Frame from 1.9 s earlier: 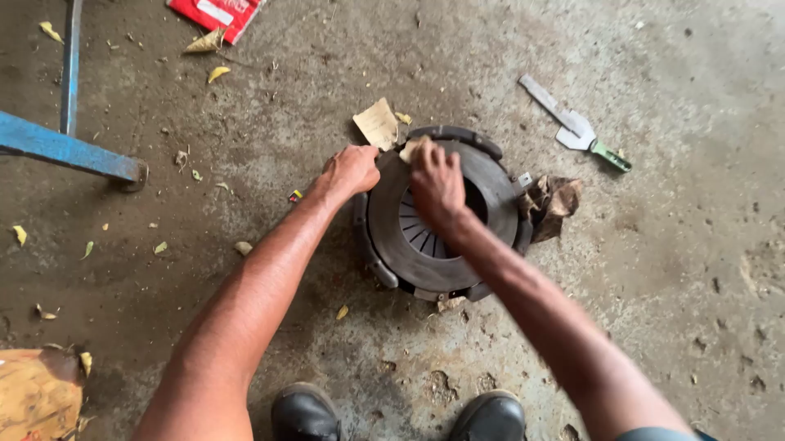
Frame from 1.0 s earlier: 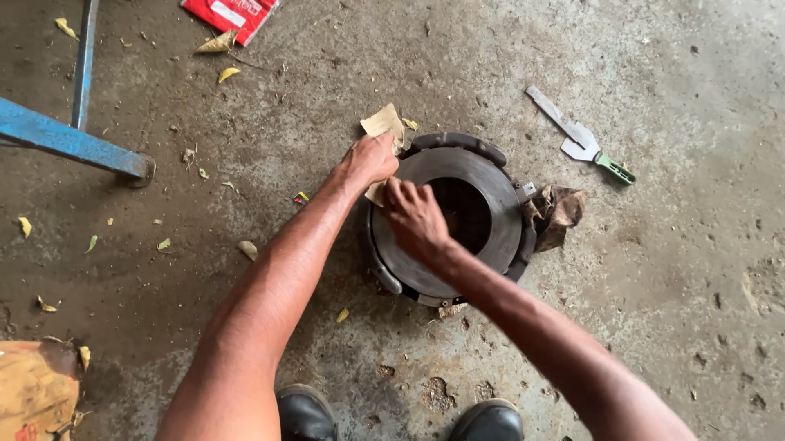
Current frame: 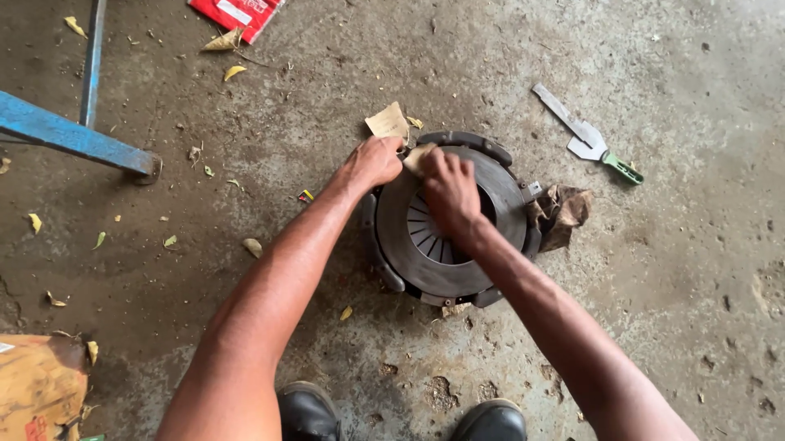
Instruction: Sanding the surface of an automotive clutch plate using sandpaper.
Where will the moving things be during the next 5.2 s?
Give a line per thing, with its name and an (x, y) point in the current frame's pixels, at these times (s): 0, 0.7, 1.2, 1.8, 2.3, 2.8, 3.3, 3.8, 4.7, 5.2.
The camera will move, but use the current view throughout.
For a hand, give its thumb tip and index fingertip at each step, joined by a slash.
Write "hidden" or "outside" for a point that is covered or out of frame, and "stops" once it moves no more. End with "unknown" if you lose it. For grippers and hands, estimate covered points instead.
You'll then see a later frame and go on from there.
red sandpaper piece with tan backing: (418, 157) (395, 194) (397, 192) (408, 185) (411, 175) (401, 190) (405, 191) (401, 200) (521, 190) (507, 183)
dirty brown rag: (561, 214) (561, 214) (561, 214) (561, 214) (561, 214) (561, 214) (561, 214) (561, 214) (561, 214) (586, 184)
left hand: (390, 155)/(399, 148) (393, 156)/(395, 144) (391, 158)/(393, 145) (392, 159)/(394, 144) (399, 157)/(395, 143) (392, 156)/(394, 136) (393, 164)/(394, 143) (387, 174)/(390, 148) (504, 167)/(506, 178) (501, 178)/(501, 183)
right hand: (436, 202)/(426, 175) (407, 214)/(402, 187) (423, 208)/(403, 187) (423, 206)/(416, 166) (421, 204)/(424, 161) (401, 224)/(404, 185) (420, 222)/(418, 178) (415, 233)/(409, 189) (534, 198)/(529, 195) (602, 185)/(604, 174)

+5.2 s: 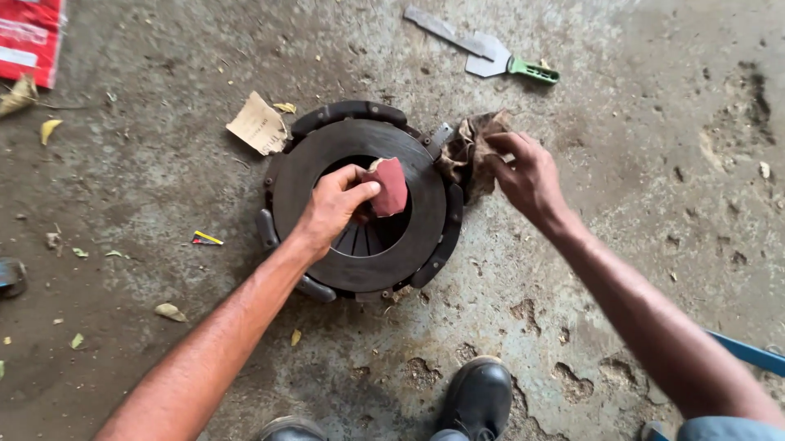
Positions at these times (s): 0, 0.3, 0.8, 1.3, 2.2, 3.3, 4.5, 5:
red sandpaper piece with tan backing: (386, 187) (384, 193) (357, 235) (382, 283) outside (477, 288) (464, 327) outside
round metal clutch plate: (362, 200) (362, 200) (362, 200) (362, 200) (362, 200) (325, 253) (371, 284) (372, 330)
dirty brown rag: (476, 153) (480, 193) (561, 191) (561, 176) hidden (608, 309) stops
left hand: (377, 185)/(381, 188) (370, 192)/(378, 196) (345, 240)/(354, 241) (365, 297)/(376, 300) outside (407, 288)/(353, 266) (444, 310)/(398, 287) (429, 373)/(395, 347)
right hand: (488, 153)/(488, 140) (485, 193)/(478, 175) (565, 198)/(567, 175) (565, 184)/(564, 158) (474, 153)/(457, 155) (494, 297)/(473, 284) (486, 336)/(462, 312) outside/(459, 434)

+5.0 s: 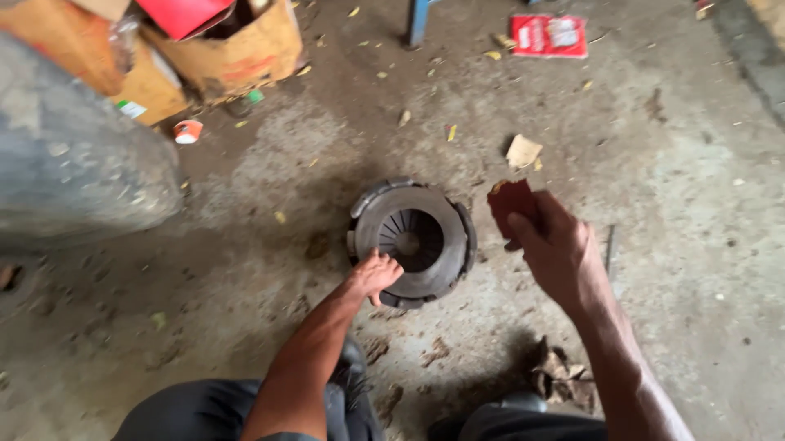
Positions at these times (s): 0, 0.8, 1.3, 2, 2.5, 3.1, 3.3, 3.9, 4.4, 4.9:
red sandpaper piece with tan backing: (512, 206) (327, 201) (286, 194) (217, 177) (226, 202) (211, 206) (190, 217) (187, 221) (194, 238) (168, 230)
round metal clutch plate: (411, 243) (213, 300) stops
left hand: (373, 305)/(393, 269) (205, 206)/(183, 183) (214, 237)/(200, 217) (120, 209)/(191, 182) (148, 218)/(194, 185) (159, 228)/(190, 192) (161, 226)/(199, 196) (137, 231)/(188, 198) (112, 233)/(182, 198) (108, 229)/(185, 194)
right hand: (513, 216)/(513, 202) (331, 207)/(328, 192) (297, 206)/(294, 194) (228, 192)/(231, 178) (233, 209)/(211, 190) (222, 211)/(197, 195) (221, 221)/(204, 208) (218, 228)/(206, 217) (205, 235)/(188, 223) (205, 243)/(184, 224)

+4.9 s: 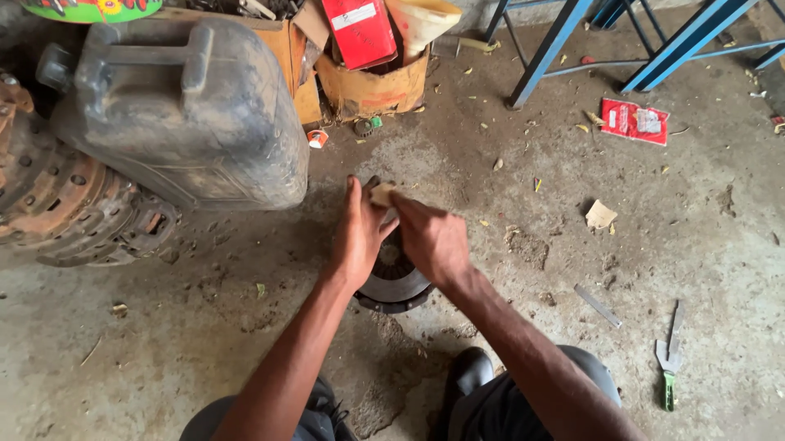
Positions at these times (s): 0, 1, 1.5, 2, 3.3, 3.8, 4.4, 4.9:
red sandpaper piece with tan backing: (383, 195) (408, 193) (431, 172) (431, 172) (407, 181) (406, 185) (426, 215) (423, 227)
left hand: (348, 183)/(378, 177) (400, 230)/(396, 182) (388, 208)/(390, 174) (371, 176)/(387, 181) (394, 184)/(392, 191) (384, 178)/(383, 181) (406, 204)/(400, 202) (408, 208)/(399, 202)
right hand: (407, 210)/(395, 193) (423, 193)/(415, 183) (443, 181)/(437, 174) (443, 178)/(441, 175) (427, 186)/(423, 184) (431, 185)/(425, 182) (426, 196)/(423, 189) (416, 212)/(417, 205)

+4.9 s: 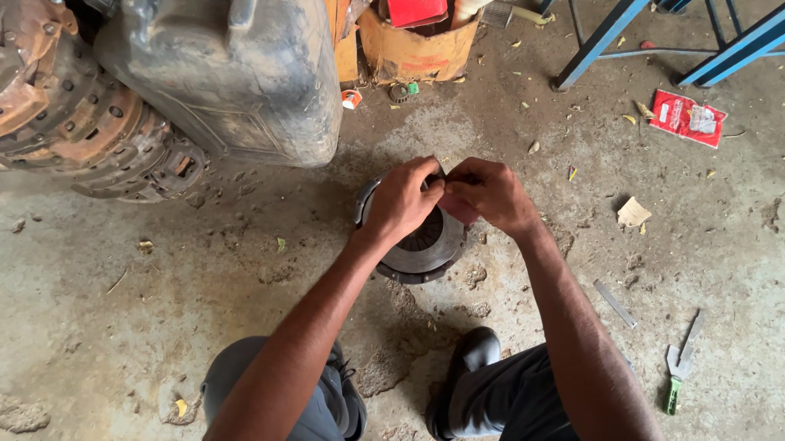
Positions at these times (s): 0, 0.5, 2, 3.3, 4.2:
red sandpaper piece with tan backing: (455, 202) (450, 195) (459, 191) (466, 174) (449, 148)
left hand: (442, 181)/(434, 174) (437, 169)/(436, 173) (442, 174)/(437, 174) (447, 166)/(446, 167) (425, 148)/(422, 149)
right hand: (450, 186)/(451, 180) (450, 171)/(449, 173) (452, 179)/(450, 177) (468, 163)/(464, 156) (477, 159)/(475, 159)

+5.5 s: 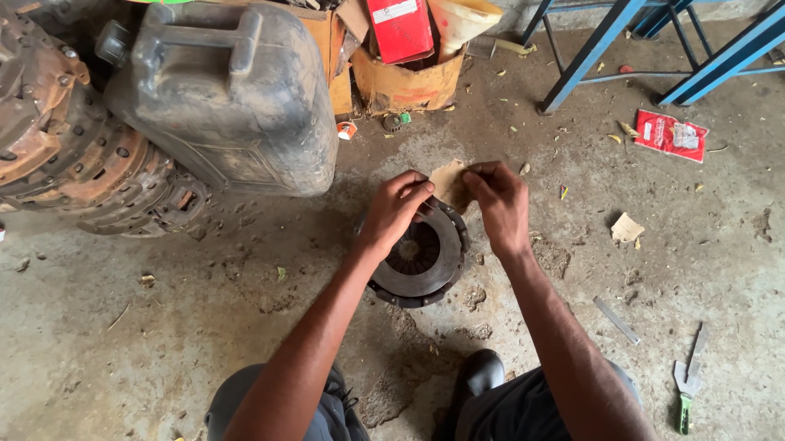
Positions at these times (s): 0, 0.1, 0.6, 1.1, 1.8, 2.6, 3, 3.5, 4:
red sandpaper piece with tan backing: (450, 185) (447, 185) (438, 207) (436, 210) (437, 206) (436, 205) (445, 194) stops
left hand: (429, 186)/(431, 188) (429, 183)/(424, 177) (432, 187)/(425, 179) (427, 188)/(415, 185) (378, 160)/(374, 146) (389, 159)/(388, 147) (421, 180)/(422, 175) (425, 186)/(424, 184) (429, 187)/(422, 186)
right hand: (472, 177)/(470, 171) (469, 178)/(466, 174) (443, 194)/(443, 191) (440, 195)/(439, 195) (451, 195)/(451, 194) (451, 195)/(451, 194) (465, 186)/(461, 183) stops

